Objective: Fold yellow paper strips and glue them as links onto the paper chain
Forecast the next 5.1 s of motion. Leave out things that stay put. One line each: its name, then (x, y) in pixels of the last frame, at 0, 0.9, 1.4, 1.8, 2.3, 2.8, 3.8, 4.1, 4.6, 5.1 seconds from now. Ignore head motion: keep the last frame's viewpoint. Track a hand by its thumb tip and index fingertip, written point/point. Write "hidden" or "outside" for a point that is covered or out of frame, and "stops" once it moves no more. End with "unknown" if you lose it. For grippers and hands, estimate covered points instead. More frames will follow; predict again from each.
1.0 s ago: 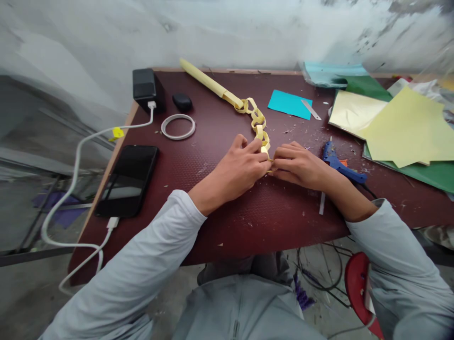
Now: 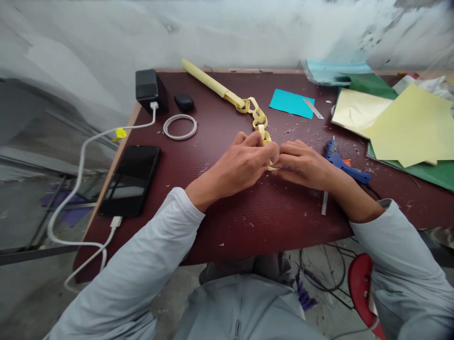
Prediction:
left hand: (263, 161)/(271, 162) (260, 162)/(269, 165) (262, 161)/(268, 164) (263, 162)/(269, 164) (264, 162)/(271, 163) (261, 153)/(263, 151) (270, 137)/(269, 141) (270, 137)/(269, 141) (270, 146)/(271, 134) (268, 147)/(273, 130)
right hand: (277, 171)/(274, 170) (276, 172)/(272, 169) (276, 171)/(271, 169) (276, 171)/(271, 168) (273, 170)/(269, 168) (274, 170)/(272, 167) (290, 148)/(282, 151) (294, 147)/(286, 148) (285, 144)/(286, 143) (281, 149)/(280, 120)

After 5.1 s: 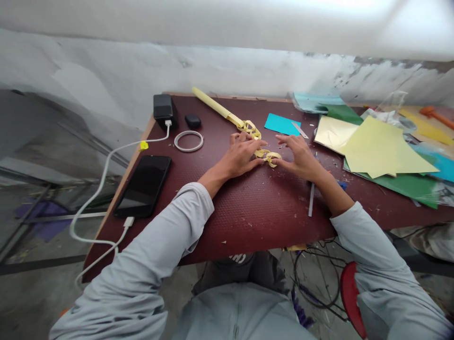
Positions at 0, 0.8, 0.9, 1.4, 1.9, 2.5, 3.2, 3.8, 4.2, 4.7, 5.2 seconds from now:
yellow paper chain with rolled handle: (248, 127) (247, 128) (247, 127) (247, 127) (259, 145) (258, 147) (270, 155) (266, 153) (266, 151) (268, 148) (268, 136)
left hand: (263, 159)/(267, 146) (259, 149)/(263, 144) (259, 149)/(263, 145) (263, 147)/(263, 143) (266, 145)/(267, 138) (264, 153)/(266, 133) (275, 162)/(281, 138) (260, 153)/(269, 127) (257, 152)/(265, 126) (256, 157)/(263, 124) (252, 148)/(257, 137)
right hand: (273, 162)/(272, 139) (271, 152)/(267, 142) (271, 151)/(268, 147) (267, 154)/(269, 149) (267, 157)/(267, 146) (274, 151)/(270, 144) (273, 154)/(268, 155) (278, 152)/(276, 155) (281, 149)/(279, 151) (286, 145)/(284, 145) (289, 134)/(290, 132)

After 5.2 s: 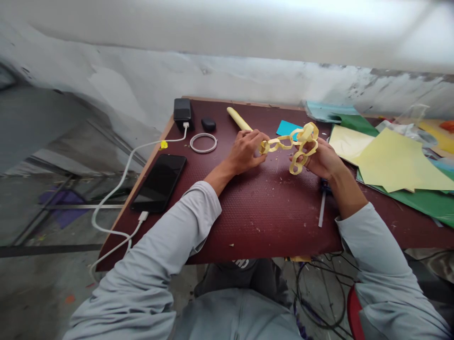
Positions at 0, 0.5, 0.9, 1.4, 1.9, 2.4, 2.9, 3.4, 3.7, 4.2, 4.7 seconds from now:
yellow paper chain with rolled handle: (280, 143) (277, 146) (275, 149) (277, 148) (278, 148) (286, 148) (295, 147) (295, 149) (300, 153) (303, 156) (287, 143)
left hand: (264, 154)/(270, 143) (263, 148)/(268, 139) (257, 147)/(262, 135) (256, 152)/(261, 142) (263, 154)/(268, 137) (278, 160)/(281, 124) (294, 163)/(298, 126) (300, 159)/(304, 122) (304, 163)/(313, 127) (305, 170)/(312, 127) (303, 182)/(318, 147)
right hand: (302, 141)/(303, 140) (314, 130)/(301, 140) (309, 133)/(306, 138) (312, 131)/(313, 137) (312, 131)/(313, 137) (312, 131)/(312, 138) (314, 130)/(313, 137) (310, 130)/(305, 140) (311, 129)/(300, 141) (316, 128)/(297, 134) (332, 118)/(305, 129)

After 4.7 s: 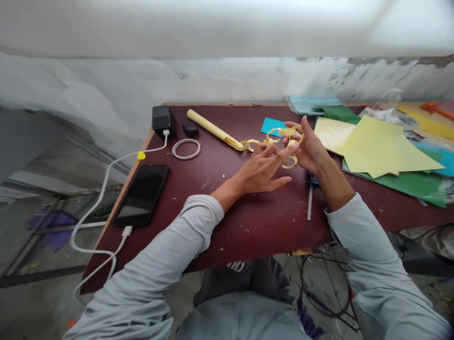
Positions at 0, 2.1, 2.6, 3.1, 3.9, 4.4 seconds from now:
yellow paper chain with rolled handle: (270, 140) (238, 124) stops
small yellow paper sheet: (374, 155) (374, 155) (374, 155) (325, 152) (240, 147) (245, 159)
blue hot glue gun: (313, 179) (323, 181) (342, 185) stops
left hand: (289, 177)/(297, 141) (263, 132)/(263, 138) (265, 140)/(266, 134) (251, 62)/(253, 64) (235, 144)/(230, 144) (236, 150)/(231, 149)
right hand: (308, 110)/(286, 124) (336, 191)/(330, 183) (379, 183)/(384, 169) unknown

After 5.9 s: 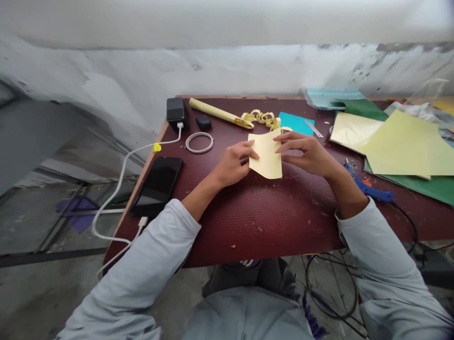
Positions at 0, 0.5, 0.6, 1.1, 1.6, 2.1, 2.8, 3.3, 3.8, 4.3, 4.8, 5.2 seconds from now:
small yellow paper sheet: (266, 155) (271, 166) (272, 171) (274, 166) (275, 171) (279, 156) (275, 159) (283, 160) (288, 159) (292, 153) stops
left hand: (252, 164)/(261, 159) (251, 166)/(266, 164) (253, 169)/(265, 170) (261, 172)/(265, 173) (259, 179)/(266, 183) (268, 166)/(276, 165) (277, 171)/(265, 161) (283, 171)/(277, 169) (286, 184)/(281, 172) (280, 172)/(275, 158) (272, 162)/(270, 153) (272, 161)/(269, 154)
right hand: (280, 159)/(275, 155) (284, 165)/(281, 166) (285, 168)/(280, 168) (288, 174)/(283, 176) (292, 184)/(283, 186) (289, 178)/(275, 149) (288, 164)/(283, 137) (285, 163)/(280, 161) (285, 159)/(284, 162) (292, 148)/(298, 154) (295, 149)/(304, 158) (293, 153)/(300, 159)

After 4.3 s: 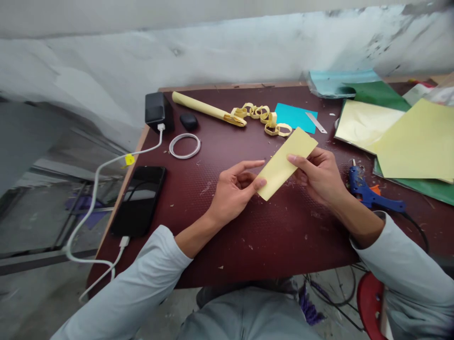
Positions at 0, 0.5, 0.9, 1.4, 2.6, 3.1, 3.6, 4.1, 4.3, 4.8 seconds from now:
small yellow paper sheet: (286, 164) (284, 164) (285, 163) (293, 164) (300, 165) (299, 163) (299, 158) (299, 153) (297, 158) (288, 157)
left hand: (273, 186)/(268, 166) (262, 173)/(261, 161) (263, 172)/(261, 161) (268, 177)/(264, 165) (272, 184)/(264, 156) (273, 183)/(264, 156) (272, 181)/(264, 155) (272, 181)/(264, 157) (269, 177)/(266, 166) (268, 175)/(265, 164)
right hand: (287, 157)/(294, 162) (291, 157)/(302, 166) (288, 163)/(297, 168) (281, 171)/(288, 175) (273, 181)/(286, 186) (269, 188)/(277, 188) (266, 190)/(266, 183) (267, 190)/(264, 182) (268, 190)/(270, 185) (275, 181)/(283, 185)

